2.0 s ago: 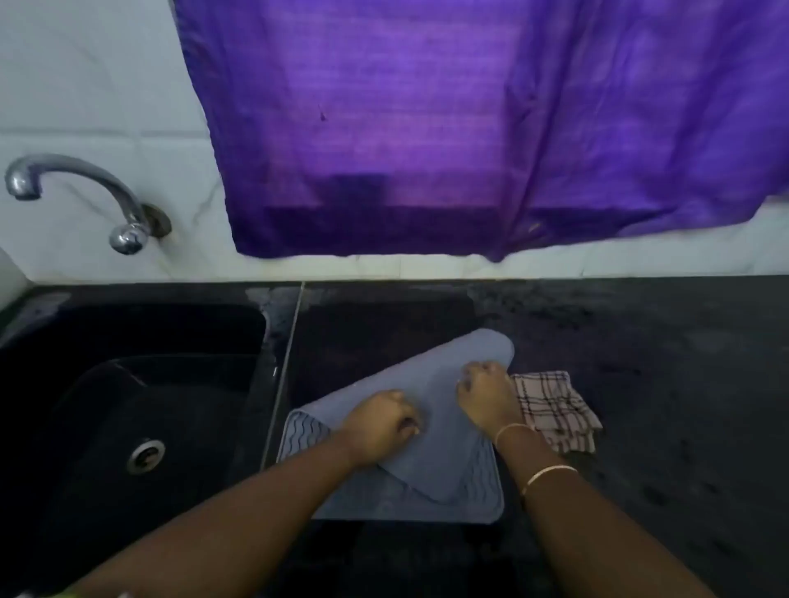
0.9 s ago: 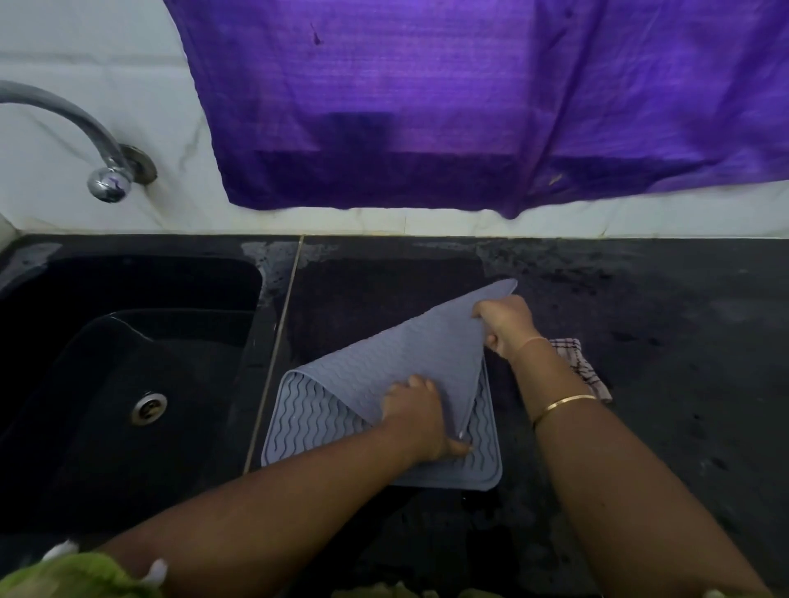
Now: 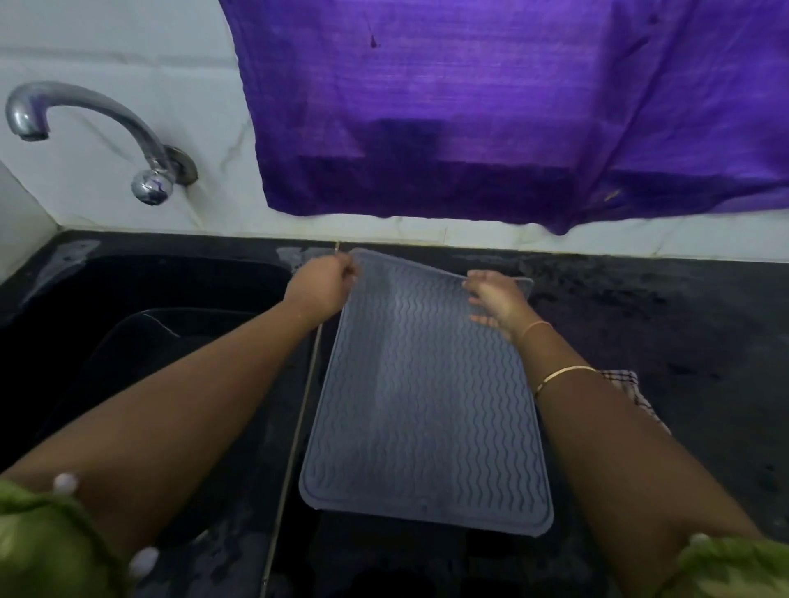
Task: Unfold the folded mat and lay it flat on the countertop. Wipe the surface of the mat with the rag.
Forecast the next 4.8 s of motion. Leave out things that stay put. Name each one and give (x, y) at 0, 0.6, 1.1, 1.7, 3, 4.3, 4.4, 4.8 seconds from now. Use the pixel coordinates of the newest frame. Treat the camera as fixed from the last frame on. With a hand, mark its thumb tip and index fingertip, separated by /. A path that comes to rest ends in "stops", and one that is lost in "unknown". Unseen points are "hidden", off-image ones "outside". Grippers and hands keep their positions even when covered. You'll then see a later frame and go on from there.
beige checkered rag: (631, 392) (631, 392) (636, 414) (445, 279) (431, 224) (426, 283) (413, 284) (399, 294)
left hand: (350, 273)/(354, 272) (340, 371)/(338, 367) (337, 380)/(339, 373) (339, 395)/(349, 334) (335, 397)/(352, 323) (340, 397)/(350, 315) stops
right hand: (463, 283)/(465, 274) (519, 343)/(515, 338) (570, 383)/(578, 384) (473, 252)/(470, 239) (460, 187)/(446, 183) (388, 282)/(390, 261) (367, 290)/(362, 268) (373, 319)/(348, 293)

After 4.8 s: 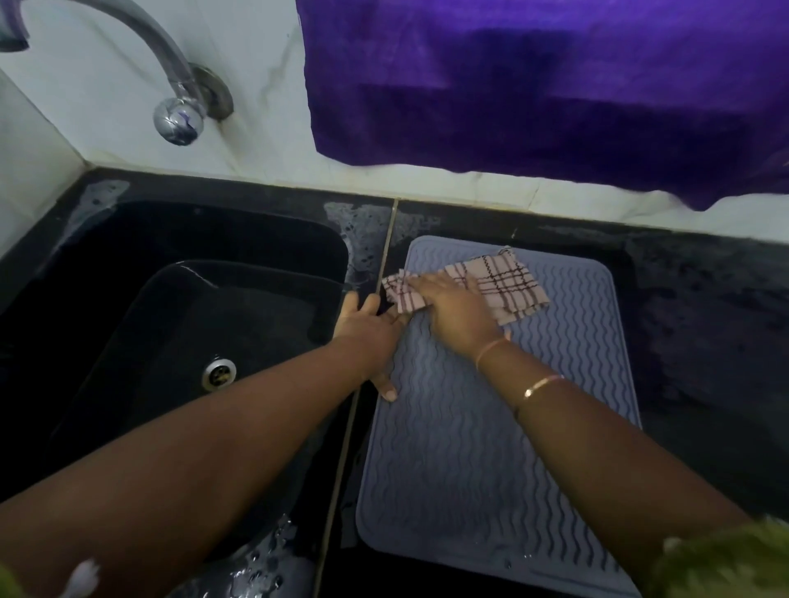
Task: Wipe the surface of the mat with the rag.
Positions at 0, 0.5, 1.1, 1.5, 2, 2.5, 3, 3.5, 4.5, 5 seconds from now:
beige checkered rag: (481, 284) (474, 308) (474, 300) (461, 343) (453, 377) (449, 430) (455, 452) (460, 446) (473, 356) (485, 307)
left hand: (398, 399)/(409, 304) (401, 392)/(391, 315) (363, 336)/(407, 271) (372, 325)/(404, 274) (386, 348)/(398, 306) (397, 382)/(400, 344) (390, 381)/(396, 338) (398, 389)/(403, 344) (396, 381)/(403, 349) (397, 394)/(406, 295)
right hand: (438, 304)/(409, 269) (434, 334)/(407, 296) (432, 326)/(404, 288) (426, 382)/(391, 344) (419, 418)/(387, 383) (401, 464)/(383, 426) (439, 483)/(393, 452) (468, 485)/(419, 476) (501, 306)/(484, 288) (418, 337)/(477, 301)

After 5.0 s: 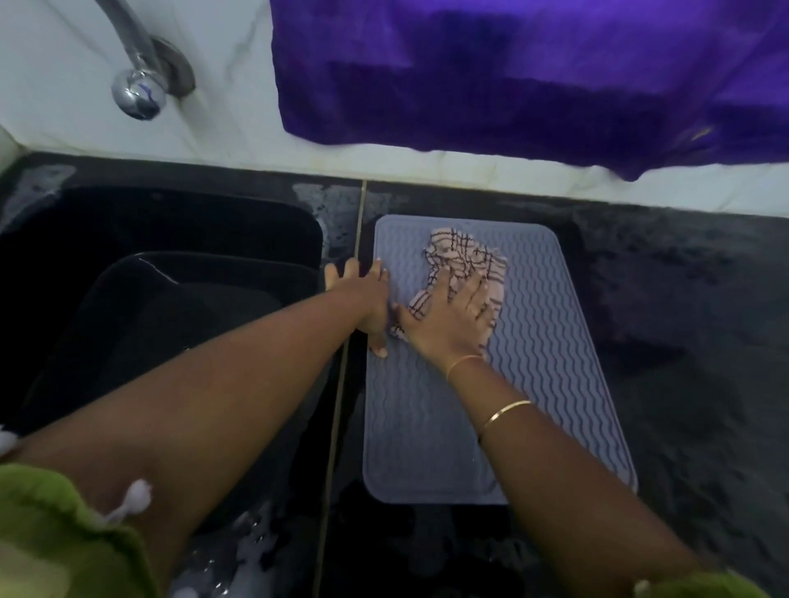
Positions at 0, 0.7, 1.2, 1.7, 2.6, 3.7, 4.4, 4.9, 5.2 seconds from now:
beige checkered rag: (459, 271) (416, 220) (429, 320) (418, 329) (431, 338) (411, 402) (413, 431) (465, 355) (442, 416)
left hand: (383, 357)/(383, 266) (383, 357)/(384, 265) (387, 357)/(385, 265) (388, 356)/(385, 264) (387, 399)/(390, 324) (381, 411)/(384, 315) (378, 412)/(383, 315) (381, 420)/(383, 318) (378, 420)/(381, 318)
right hand: (399, 303)/(450, 267) (415, 249)/(405, 215) (414, 379)/(405, 339) (414, 354)/(396, 330) (476, 299)/(461, 284) (397, 433)/(385, 392) (413, 496)/(389, 444) (475, 328)/(475, 307) (446, 432)/(431, 393)

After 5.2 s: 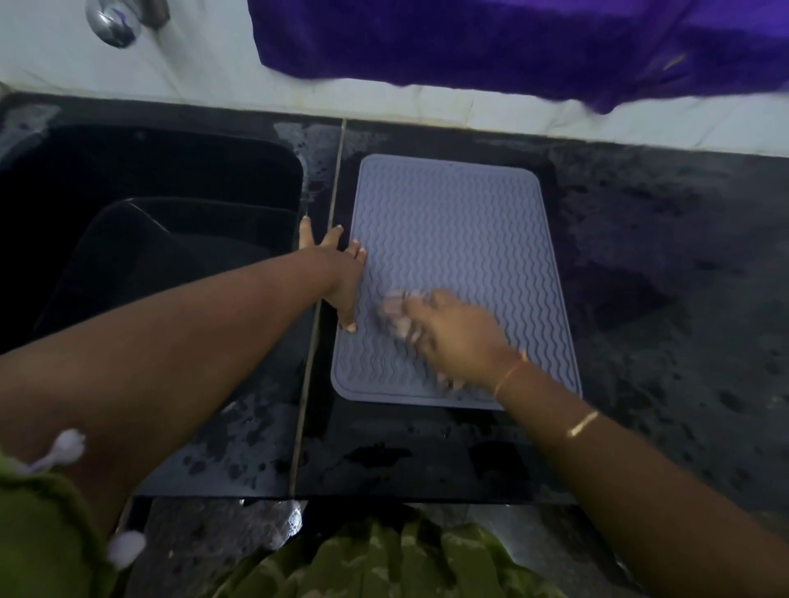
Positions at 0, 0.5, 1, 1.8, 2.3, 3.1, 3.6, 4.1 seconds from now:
beige checkered rag: (409, 325) (425, 283) (438, 323) (431, 181) (427, 222) (414, 282) (418, 263) (423, 268)
left hand: (352, 332)/(357, 245) (352, 332)/(355, 243) (360, 331)/(366, 265) (372, 304)/(393, 216) (369, 299)/(404, 232) (372, 302)/(393, 215) stops
right hand: (413, 339)/(400, 306) (425, 269)/(414, 246) (411, 305)/(409, 299) (393, 180)/(422, 158) (414, 247)/(423, 230) (413, 310)/(418, 286) (410, 277)/(417, 260) (425, 244)/(435, 242)

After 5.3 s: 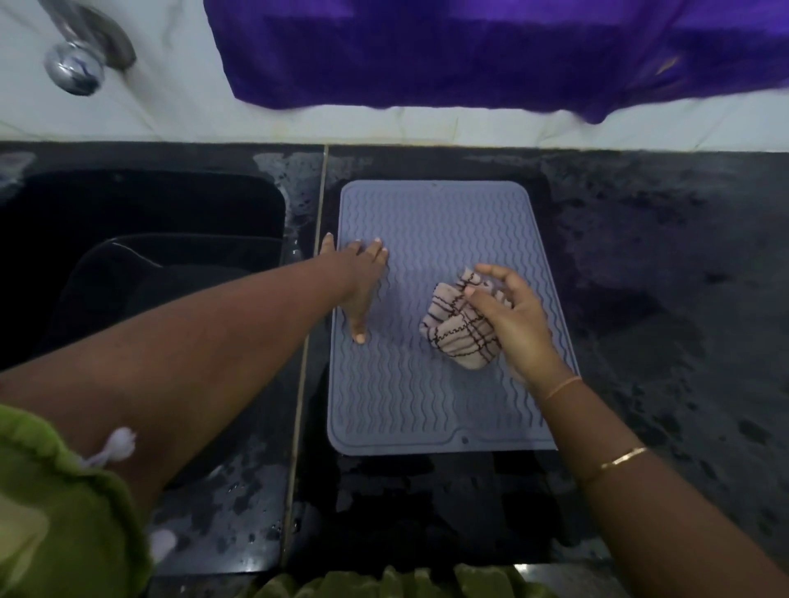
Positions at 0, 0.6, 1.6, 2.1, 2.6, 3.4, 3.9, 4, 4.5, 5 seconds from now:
beige checkered rag: (464, 321) (440, 179) (447, 196) (453, 301) (457, 298) (453, 317) (480, 423) (472, 414) (482, 288) (468, 309)
left hand: (359, 343)/(380, 245) (385, 309)/(394, 231) (381, 301)/(402, 222) (382, 303)/(400, 223) (387, 305)/(398, 222) (384, 307)/(395, 222) (385, 306)/(384, 271) (381, 303)/(382, 277) (373, 302)/(394, 265) (420, 331)/(419, 249)
right hand: (467, 290)/(472, 268) (467, 168)/(468, 147) (427, 197)/(421, 172) (437, 320)/(437, 299) (440, 321)/(428, 286) (440, 319)/(417, 295) (482, 440)/(455, 432) (481, 413)/(464, 410) (528, 266)/(505, 244) (450, 295)/(489, 255)

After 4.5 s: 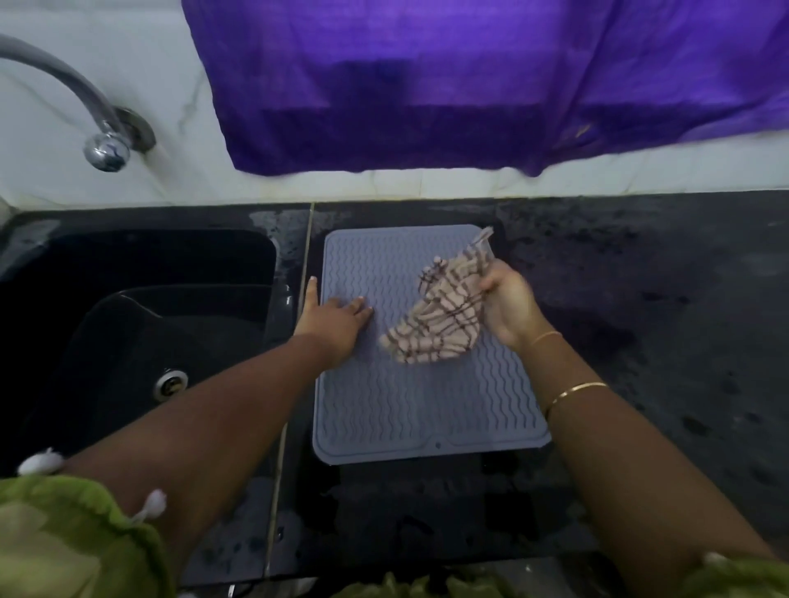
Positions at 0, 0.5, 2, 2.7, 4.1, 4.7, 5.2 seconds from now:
beige checkered rag: (441, 308) (437, 332) (443, 312) (437, 350) (450, 427) (444, 375) (504, 458)
left hand: (352, 329)/(370, 297) (394, 353)/(392, 283) (392, 358)/(403, 295) (393, 359)/(390, 283) (397, 352)/(387, 322) (400, 391)/(389, 334) (399, 422)/(389, 324)
right hand: (475, 287)/(459, 272) (420, 320)/(451, 284) (425, 312)/(428, 282) (430, 373)/(435, 353) (434, 412)/(434, 393) (445, 364)/(436, 343) (482, 394)/(477, 373)

